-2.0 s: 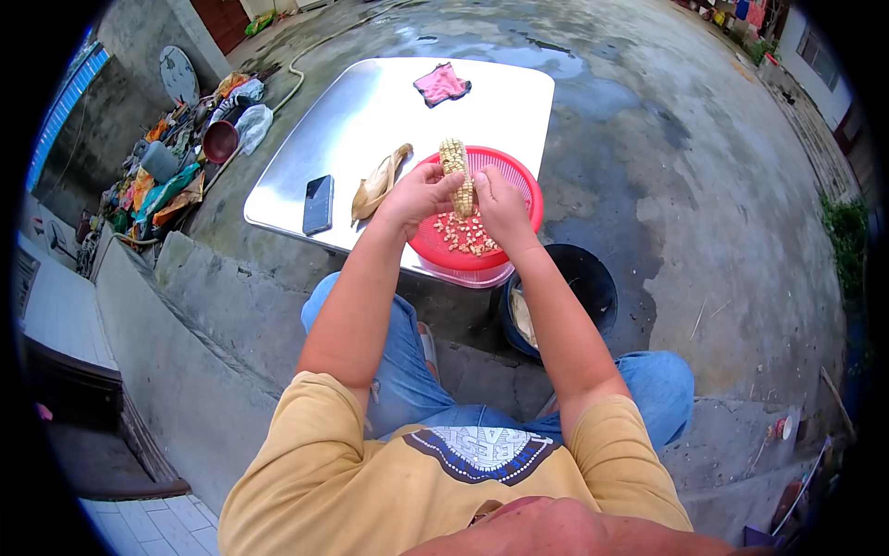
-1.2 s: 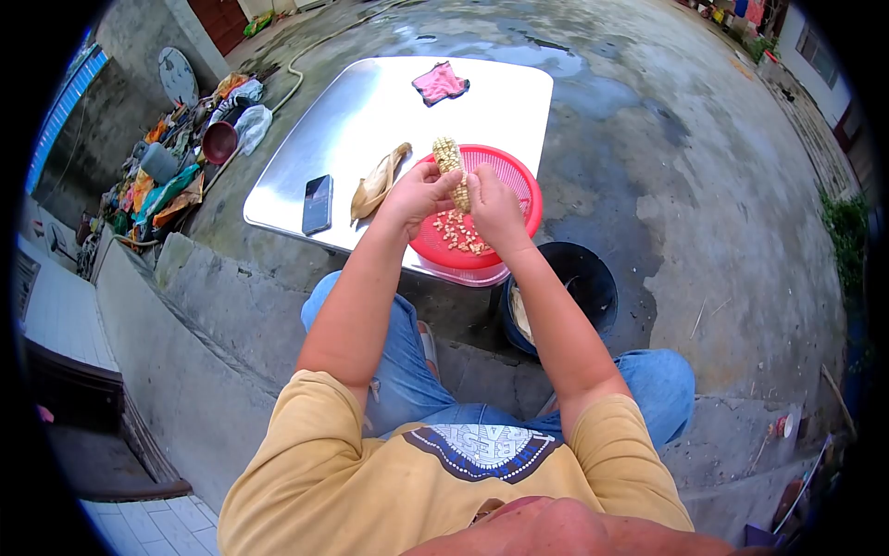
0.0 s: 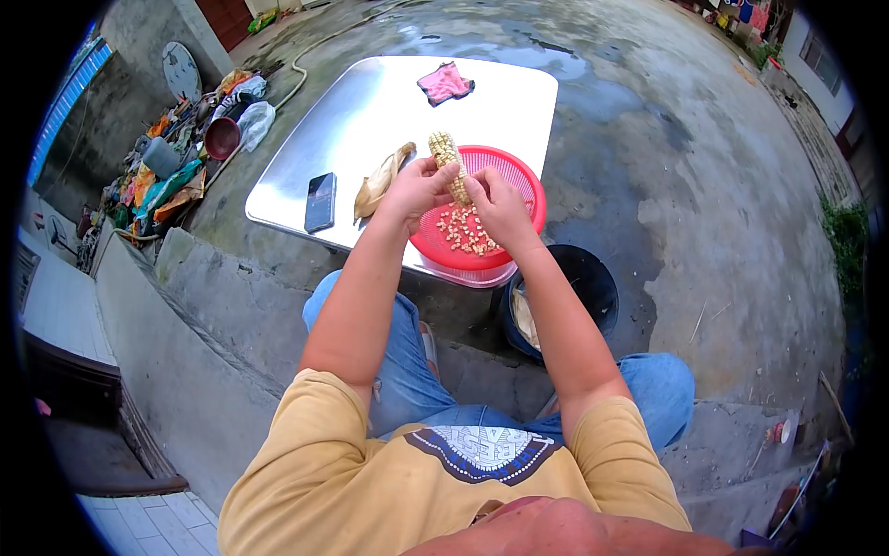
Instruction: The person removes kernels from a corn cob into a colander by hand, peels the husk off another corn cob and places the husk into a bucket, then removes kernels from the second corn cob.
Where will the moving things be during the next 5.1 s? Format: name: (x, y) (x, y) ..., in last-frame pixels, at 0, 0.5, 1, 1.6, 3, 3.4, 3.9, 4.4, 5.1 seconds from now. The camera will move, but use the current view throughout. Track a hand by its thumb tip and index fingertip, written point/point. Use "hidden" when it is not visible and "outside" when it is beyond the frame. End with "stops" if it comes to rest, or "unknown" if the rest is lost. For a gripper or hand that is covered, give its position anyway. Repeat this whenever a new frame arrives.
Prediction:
husked yellow corn cob: (450, 168) (451, 169) (445, 166) (441, 167) (454, 169) (455, 167) (459, 170) (463, 173) (466, 178)
left hand: (457, 163)/(457, 163) (456, 164)/(455, 167) (449, 159)/(451, 163) (445, 156)/(447, 163) (459, 169)/(459, 163) (460, 168)/(459, 162) (466, 173)/(465, 166) (473, 178)/(470, 167) (477, 189)/(475, 171)

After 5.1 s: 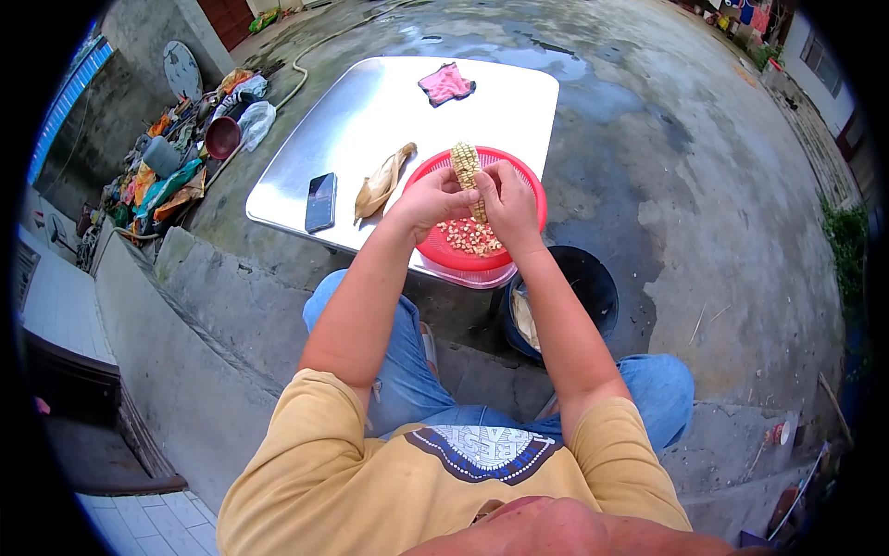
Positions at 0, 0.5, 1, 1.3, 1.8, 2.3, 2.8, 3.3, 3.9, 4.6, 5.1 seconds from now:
husked yellow corn cob: (469, 181) (471, 184) (472, 187) (471, 187) (469, 189) (470, 193) (471, 194) (477, 202) stops
left hand: (480, 192)/(478, 174) (481, 197)/(478, 179) (480, 202)/(478, 177) (479, 204)/(479, 182) (478, 201)/(477, 178) (479, 196)/(476, 179) (477, 201)/(476, 182) (484, 210)/(483, 186) (476, 217)/(474, 187) stops

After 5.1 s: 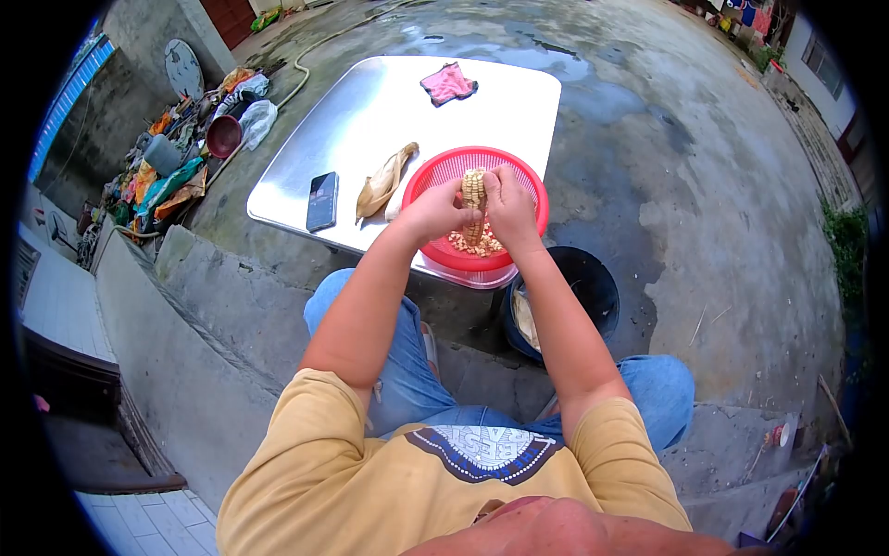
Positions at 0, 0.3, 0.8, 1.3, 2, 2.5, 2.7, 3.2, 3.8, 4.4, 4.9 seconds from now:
left hand: (479, 217)/(477, 189) (480, 215)/(476, 188) (485, 217)/(470, 192) (483, 211)/(478, 190) (482, 212)/(461, 188) (485, 212)/(479, 196) (484, 206)/(480, 195) (481, 203)/(481, 195) (475, 197)/(478, 191) (472, 192)/(476, 187) (474, 186)/(475, 178)

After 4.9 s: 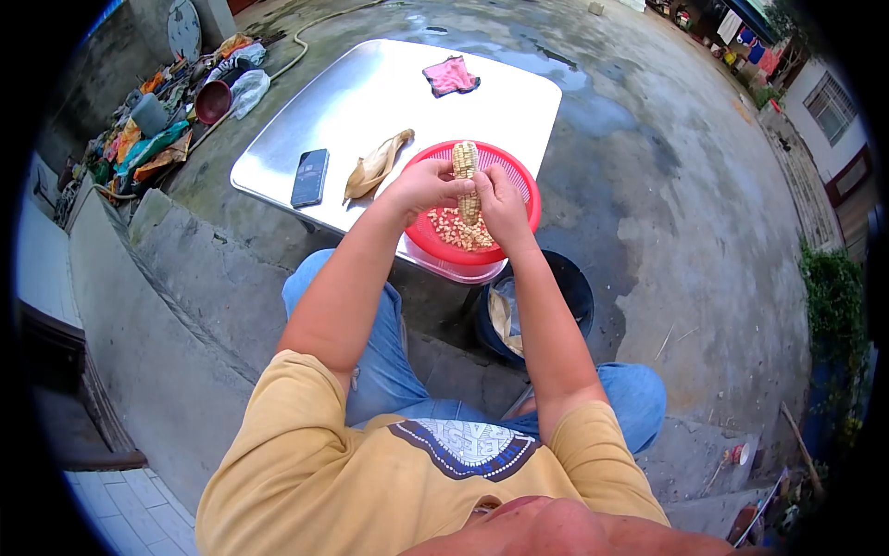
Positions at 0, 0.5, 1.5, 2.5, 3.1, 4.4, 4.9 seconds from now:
husked yellow corn cob: (467, 182) (469, 183) (460, 168) (454, 165) (459, 162) (468, 168) (472, 174)
left hand: (474, 180)/(474, 172) (473, 184)/(470, 172) (468, 167)/(464, 159) (468, 163)/(457, 156) (469, 161)/(454, 154) (473, 173)/(465, 160) (476, 180)/(470, 161)

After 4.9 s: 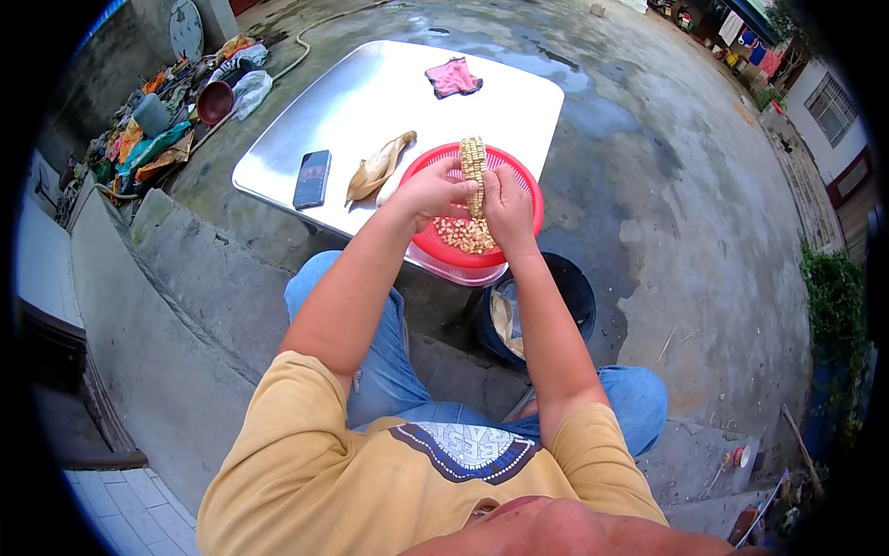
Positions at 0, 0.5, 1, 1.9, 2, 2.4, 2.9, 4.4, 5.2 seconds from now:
husked yellow corn cob: (475, 177) (477, 183) (478, 187) (477, 190) (477, 190) (479, 193) stops
left hand: (479, 183)/(472, 164) (479, 191)/(475, 169) (481, 198)/(477, 173) (477, 205)/(474, 174) (477, 205)/(475, 175) (477, 208)/(474, 176) (473, 213)/(471, 179) (467, 215)/(470, 184) (475, 216)/(475, 186)

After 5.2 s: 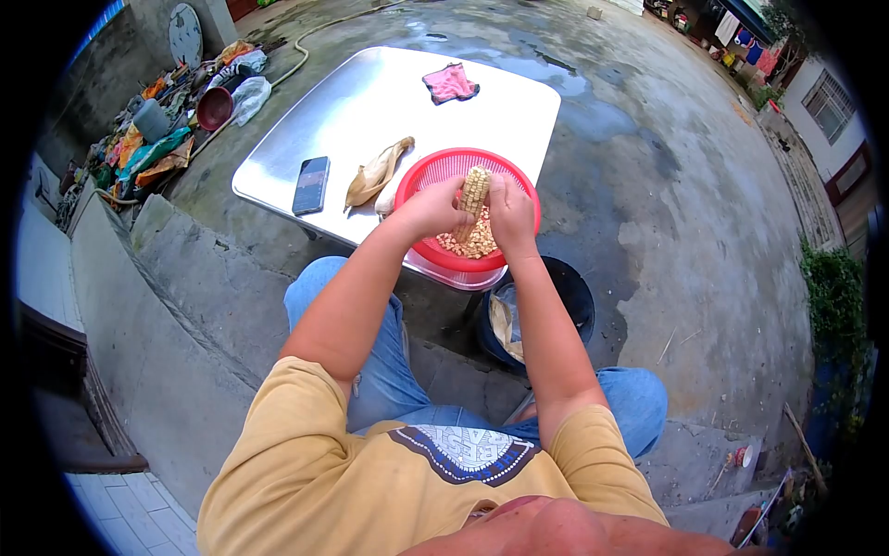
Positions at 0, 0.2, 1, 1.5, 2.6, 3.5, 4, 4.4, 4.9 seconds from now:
husked yellow corn cob: (471, 202) (471, 204) (475, 198) (473, 198) (471, 187) (469, 184) (463, 180) (464, 179) (456, 173)
left hand: (472, 220)/(472, 191) (475, 220)/(475, 189) (480, 215)/(475, 180) (479, 211)/(476, 183) (479, 194)/(475, 176) (477, 187)/(473, 174) (470, 180)/(466, 175) (468, 179)/(468, 176) (461, 169)/(464, 171)

